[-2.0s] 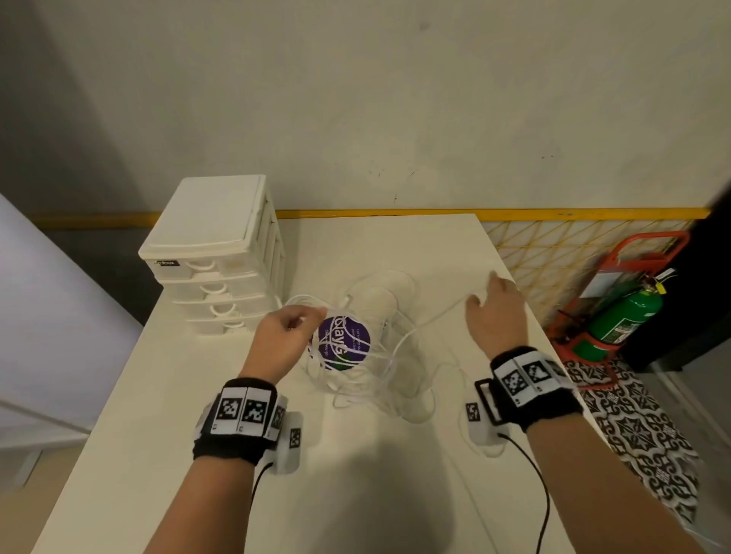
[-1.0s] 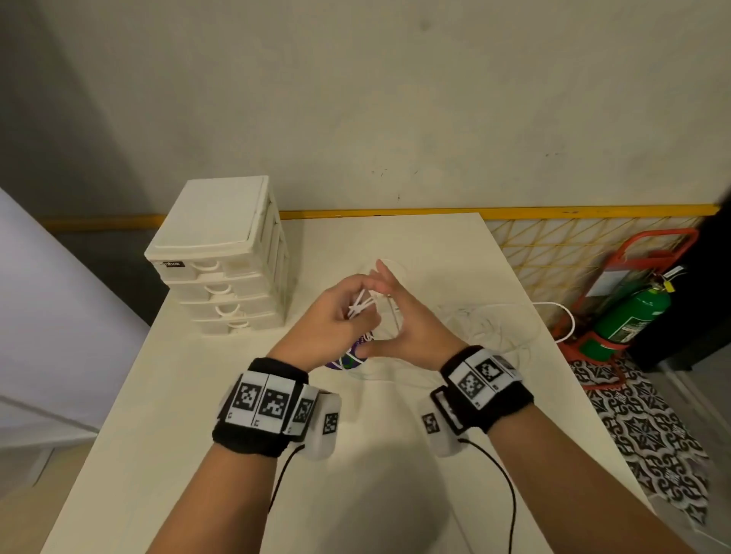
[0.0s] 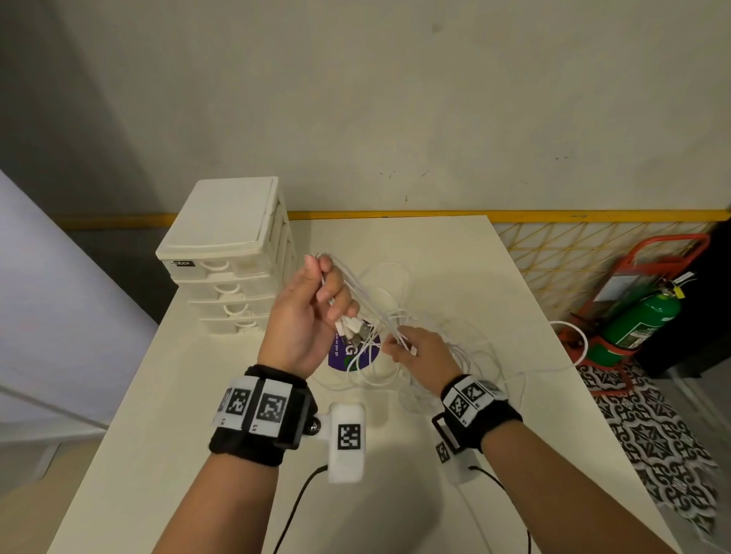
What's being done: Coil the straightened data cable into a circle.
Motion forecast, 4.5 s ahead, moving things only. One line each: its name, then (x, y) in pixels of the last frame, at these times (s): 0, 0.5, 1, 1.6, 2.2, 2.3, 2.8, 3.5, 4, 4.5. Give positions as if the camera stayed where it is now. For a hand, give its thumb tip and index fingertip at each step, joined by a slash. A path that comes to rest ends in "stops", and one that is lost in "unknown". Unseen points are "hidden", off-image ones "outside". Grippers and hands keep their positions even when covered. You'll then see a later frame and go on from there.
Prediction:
bunch of white data cables: (375, 322) (364, 349) (402, 328) (365, 305) (373, 324) (373, 324) (357, 334) (356, 344) (358, 352) (374, 343)
left hand: (309, 255)/(329, 271) (293, 258)/(307, 266) (393, 300)/(385, 334) (287, 255)/(295, 282) (386, 315)/(369, 326) (375, 311)/(362, 330) (331, 294)/(337, 315) (322, 290)/(311, 324) (346, 297)/(334, 332) (354, 315)/(324, 346)
right hand: (382, 348)/(384, 352) (370, 385)/(360, 384) (403, 311)/(405, 295) (416, 313)/(411, 307) (402, 308)/(387, 301) (404, 306)/(393, 301) (467, 312)/(498, 299) (431, 302)/(455, 287) (369, 348)/(367, 336) (423, 315)/(423, 311)

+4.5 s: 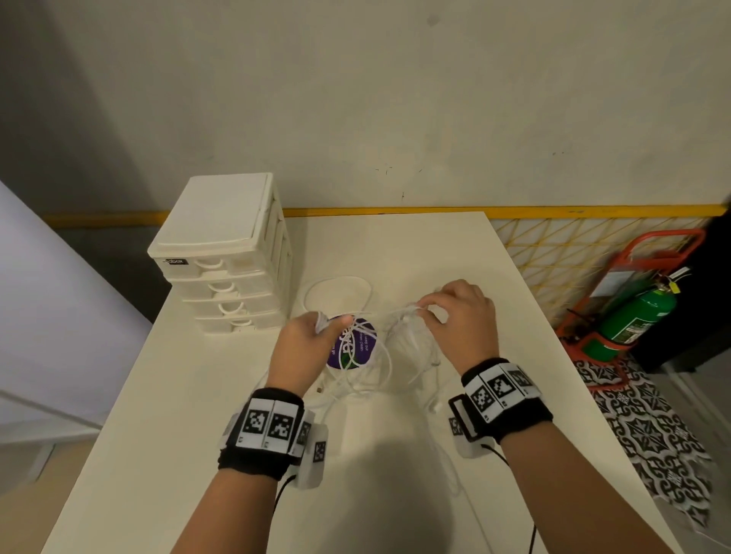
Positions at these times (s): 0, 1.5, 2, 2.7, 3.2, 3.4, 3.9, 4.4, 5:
bunch of white data cables: (371, 340) (367, 317) (374, 330) (385, 303) (378, 303) (380, 309) (386, 317) (360, 321) (365, 321)
left hand: (351, 313)/(321, 344) (322, 281)/(318, 317) (353, 291)/(346, 328) (314, 267)/(316, 304) (362, 310)/(352, 318) (389, 332)/(372, 333) (368, 325)/(357, 347) (316, 314)/(315, 330) (357, 338)/(346, 347)
right hand: (420, 312)/(420, 308) (420, 334)/(406, 308) (393, 324)/(390, 260) (432, 282)/(435, 268) (419, 275)/(414, 290) (407, 272)/(397, 294) (412, 309)/(418, 294) (443, 293)/(443, 295) (405, 270)/(398, 265)

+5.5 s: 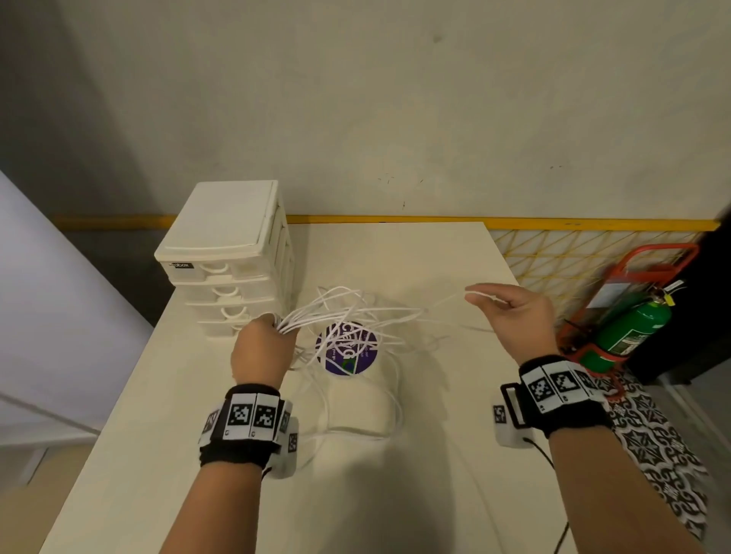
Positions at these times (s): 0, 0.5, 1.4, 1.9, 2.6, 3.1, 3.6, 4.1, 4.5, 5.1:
bunch of white data cables: (348, 328) (341, 346) (342, 352) (348, 352) (351, 350) (375, 347) (378, 353) stops
left hand: (294, 322)/(286, 341) (296, 332)/(276, 353) (323, 331)/(302, 349) (329, 327)/(306, 342) (323, 326)/(304, 342) (362, 348)/(342, 362) (351, 304)/(332, 339) (343, 308)/(324, 340) (346, 314)/(315, 339) (341, 309)/(321, 338)
right hand: (469, 293)/(469, 287) (443, 369)/(453, 383) (390, 406)/(369, 391) (370, 408)/(372, 402) (429, 329)/(419, 326) (427, 320)/(434, 308) (405, 319)/(408, 291) (396, 334)/(399, 338) (418, 339)/(432, 343) (418, 340)/(427, 339)

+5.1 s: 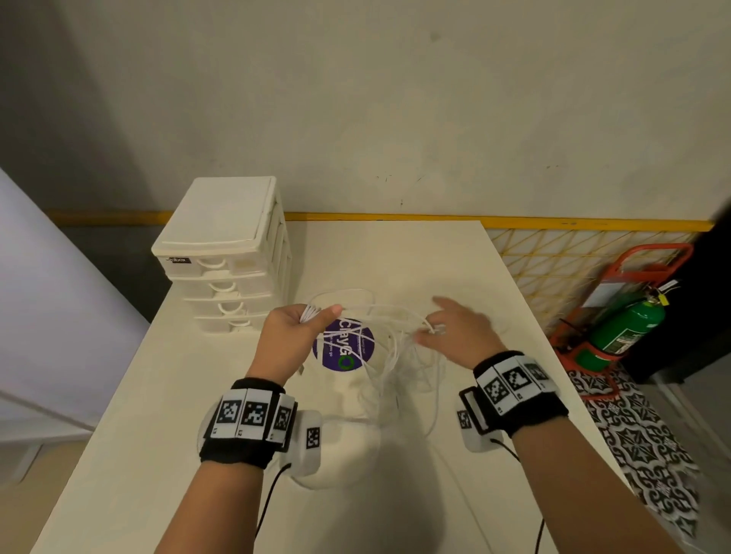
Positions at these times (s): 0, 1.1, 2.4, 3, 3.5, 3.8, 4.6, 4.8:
bunch of white data cables: (377, 348) (378, 361) (382, 309) (375, 318) (375, 322) (373, 332) (369, 315) (404, 308)
left hand: (338, 303)/(318, 332) (367, 316)/(341, 348) (226, 254)/(240, 278) (301, 256)/(311, 286) (241, 268)/(258, 290) (319, 274)/(327, 305) (309, 271)/(319, 306) (376, 312)/(372, 354)
right hand: (415, 335)/(424, 335) (376, 343)/(399, 286) (482, 318)/(476, 296) (388, 358)/(387, 330) (473, 336)/(479, 332) (411, 294)/(400, 249) (396, 298)/(393, 298) (453, 256)/(427, 238)

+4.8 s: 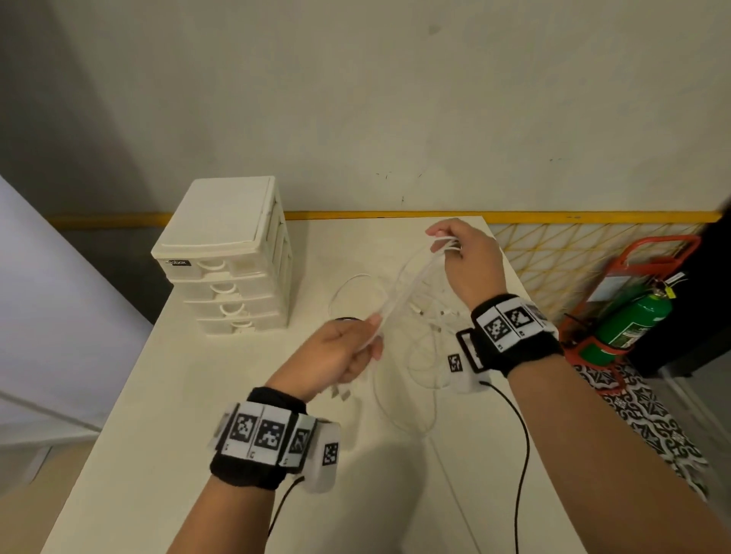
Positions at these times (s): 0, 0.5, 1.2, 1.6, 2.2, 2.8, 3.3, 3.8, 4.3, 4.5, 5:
bunch of white data cables: (405, 308) (374, 313) (378, 334) (389, 349) (385, 347) (385, 350) (383, 347) (381, 352) (377, 352) stops
left hand: (377, 313)/(373, 356) (297, 246)/(321, 267) (371, 294)/(362, 307) (381, 347)/(358, 347) (382, 338)/(352, 352) (365, 331)/(332, 347) (345, 332)/(317, 349) (355, 330)/(330, 346) (329, 328)/(300, 343) (346, 330)/(314, 348) (316, 333)/(285, 349)
right hand: (455, 254)/(428, 237) (386, 354)/(367, 345) (381, 351)/(368, 350) (400, 337)/(393, 337) (401, 328)/(374, 304) (439, 321)/(405, 283) (474, 308)/(463, 303) (405, 339)/(397, 336) (488, 311)/(478, 303) (426, 320)/(413, 301) (475, 295)/(465, 295)

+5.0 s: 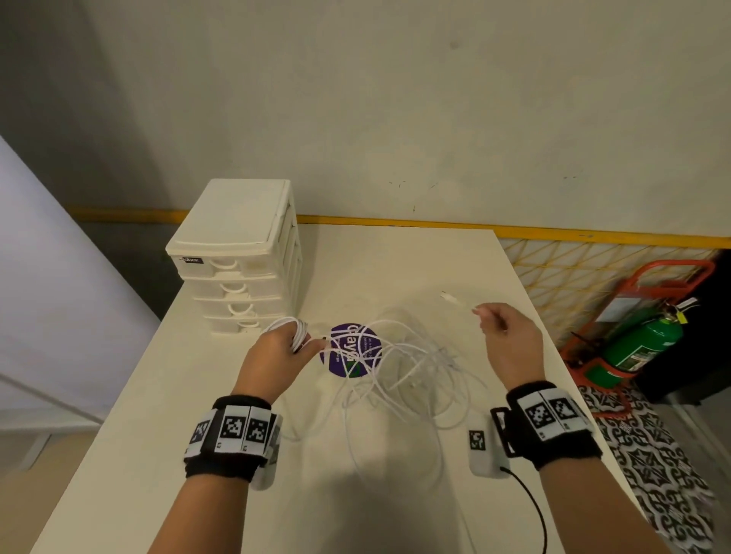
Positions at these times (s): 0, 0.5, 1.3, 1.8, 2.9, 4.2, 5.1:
bunch of white data cables: (383, 366) (369, 355) (375, 349) (355, 355) (401, 328) (369, 322) (393, 370)
left hand: (323, 338)/(291, 352) (324, 304)/(292, 329) (314, 289)/(288, 318) (227, 281)/(207, 319) (348, 323)/(327, 345) (339, 235)/(360, 254) (401, 347)/(381, 369)
right hand: (484, 309)/(474, 309) (428, 352)/(412, 339) (432, 346)/(430, 312) (523, 367)/(510, 367) (452, 297)/(432, 283) (368, 378)/(375, 356) (415, 338)/(416, 326)

